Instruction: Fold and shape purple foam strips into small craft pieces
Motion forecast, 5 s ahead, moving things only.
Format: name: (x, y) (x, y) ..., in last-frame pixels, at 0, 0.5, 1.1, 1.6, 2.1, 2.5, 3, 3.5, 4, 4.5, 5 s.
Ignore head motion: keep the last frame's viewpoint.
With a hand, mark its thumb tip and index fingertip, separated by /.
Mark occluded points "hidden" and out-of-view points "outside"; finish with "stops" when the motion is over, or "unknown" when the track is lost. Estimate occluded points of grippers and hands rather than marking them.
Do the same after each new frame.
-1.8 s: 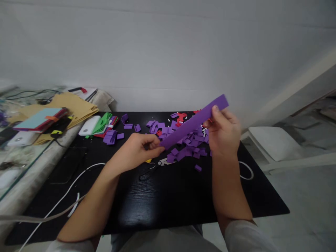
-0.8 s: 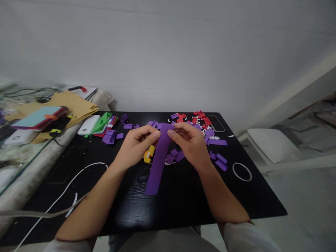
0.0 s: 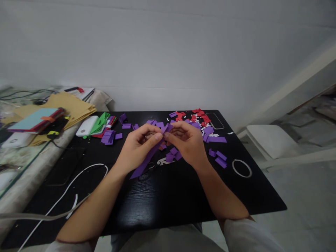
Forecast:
long purple strip: (152, 152) (155, 145) (149, 156) (148, 156) (146, 159) (144, 162) (144, 161) (142, 164) (145, 161) (150, 158) (149, 154)
left hand: (164, 133)/(163, 135) (165, 137)/(160, 136) (161, 136)/(160, 138) (159, 136)/(157, 138) (161, 138)/(159, 139) (160, 139)/(159, 141) (162, 142)/(158, 143) (162, 142)/(157, 144) (161, 139)/(158, 141) (163, 136)/(157, 139) (162, 136)/(160, 138)
right hand: (159, 136)/(166, 130) (165, 131)/(167, 131) (164, 134)/(163, 136) (162, 139)/(163, 136) (162, 143)/(163, 137) (160, 145)/(161, 138) (162, 145)/(162, 141) (161, 147)/(162, 142) (159, 143)/(162, 143) (160, 142)/(162, 142) (165, 133)/(169, 134)

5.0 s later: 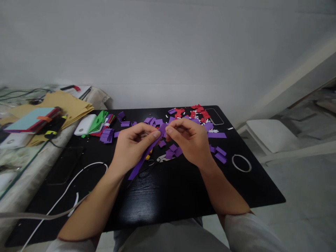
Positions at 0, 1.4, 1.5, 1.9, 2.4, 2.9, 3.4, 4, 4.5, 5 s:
long purple strip: (148, 151) (153, 148) (152, 148) (162, 135) (156, 118) (169, 145) (169, 147) (164, 156) (163, 168) (161, 166)
left hand: (160, 133)/(159, 135) (165, 135)/(163, 136) (165, 135)/(162, 136) (166, 136)/(162, 138) (137, 120)/(132, 118) (157, 132)/(152, 130) (152, 126)/(152, 133) (163, 136)/(158, 142) (160, 134)/(156, 144) (164, 139)/(158, 145)
right hand: (163, 130)/(168, 131) (167, 123)/(170, 125) (166, 123)/(170, 126) (175, 117)/(176, 121) (192, 109)/(192, 112) (156, 136)/(152, 137) (154, 138)/(154, 142) (159, 130)/(162, 133) (160, 127)/(161, 134) (160, 127)/(163, 131)

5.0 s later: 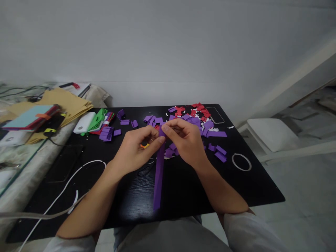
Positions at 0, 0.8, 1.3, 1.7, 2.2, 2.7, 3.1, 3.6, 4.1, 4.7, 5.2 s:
long purple strip: (160, 165) (160, 162) (161, 160) (166, 168) (168, 165) (168, 166) (170, 164) (168, 149) (170, 149) (169, 148) (165, 142)
left hand: (163, 137)/(157, 144) (163, 138)/(159, 145) (162, 137)/(159, 145) (157, 136)/(158, 142) (157, 138)/(161, 133) (157, 139)/(160, 135) (155, 133)/(155, 132) (150, 127)/(149, 132) (150, 127)/(150, 131) (152, 128)/(151, 131) (152, 130)/(150, 132)
right hand: (159, 126)/(162, 130) (161, 126)/(163, 130) (158, 128)/(162, 129) (159, 129)/(161, 133) (155, 135)/(158, 139) (155, 135)/(157, 139) (154, 136)/(160, 137) (156, 131)/(152, 140) (154, 133)/(151, 138) (153, 137)/(151, 142) (153, 138)/(152, 144)

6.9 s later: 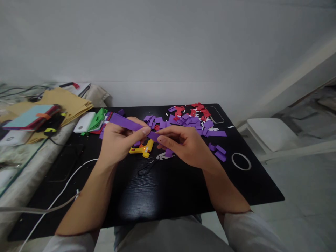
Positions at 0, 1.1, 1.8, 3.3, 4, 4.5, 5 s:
long purple strip: (150, 134) (138, 127) (135, 125) (122, 124) (122, 125) (115, 123) (114, 124)
left hand: (151, 128)/(149, 131) (151, 129)/(149, 130) (155, 130)/(154, 131) (156, 129)/(153, 131) (158, 129)/(155, 131) (148, 124)/(146, 127) (144, 123)/(143, 125)
right hand: (156, 139)/(153, 135) (159, 136)/(157, 137) (160, 134)/(159, 135) (159, 135)/(159, 136) (158, 133)/(159, 135) (161, 132)/(162, 134) (163, 130)/(164, 131)

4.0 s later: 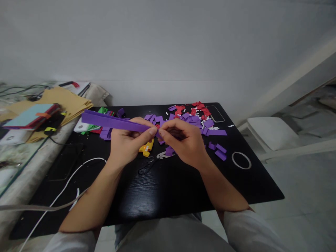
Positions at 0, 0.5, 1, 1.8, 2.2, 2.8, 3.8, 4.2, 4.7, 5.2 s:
long purple strip: (122, 124) (115, 122) (114, 123) (139, 122) (160, 136) (166, 133) (136, 122) (153, 132) (156, 127) (157, 131)
left hand: (158, 128)/(155, 130) (148, 123)/(146, 126) (144, 122)/(143, 124) (115, 108)/(113, 111) (148, 124)/(146, 125) (141, 117)/(144, 115) (122, 109)/(119, 111) (149, 121)/(147, 121) (159, 130)/(152, 123) (160, 133)/(151, 127)
right hand: (158, 132)/(159, 134) (161, 131)/(162, 133) (163, 129)/(164, 130) (172, 132)/(173, 132) (158, 134)/(159, 137) (161, 128)/(163, 130) (169, 139)/(172, 137) (151, 138)/(150, 130) (152, 134)/(154, 125) (150, 138)/(155, 129)

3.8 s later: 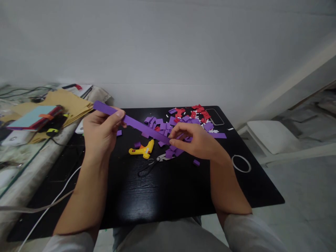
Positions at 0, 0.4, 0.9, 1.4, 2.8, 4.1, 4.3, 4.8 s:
long purple strip: (136, 125) (153, 134) (156, 130) (157, 133) (157, 132) (159, 130) (157, 127) (158, 126)
left hand: (124, 111)/(120, 114) (150, 123)/(148, 123) (159, 132)/(152, 125) (160, 135)/(151, 129) (157, 132)/(154, 121) (160, 135)/(160, 128) (156, 131)/(154, 127) (153, 126)/(149, 122)
right hand: (168, 141)/(171, 139) (151, 140)/(150, 132) (152, 136)/(154, 127) (150, 140)/(155, 131) (156, 131)/(163, 126) (155, 134)/(157, 128) (155, 135)/(159, 120) (160, 129)/(164, 124)

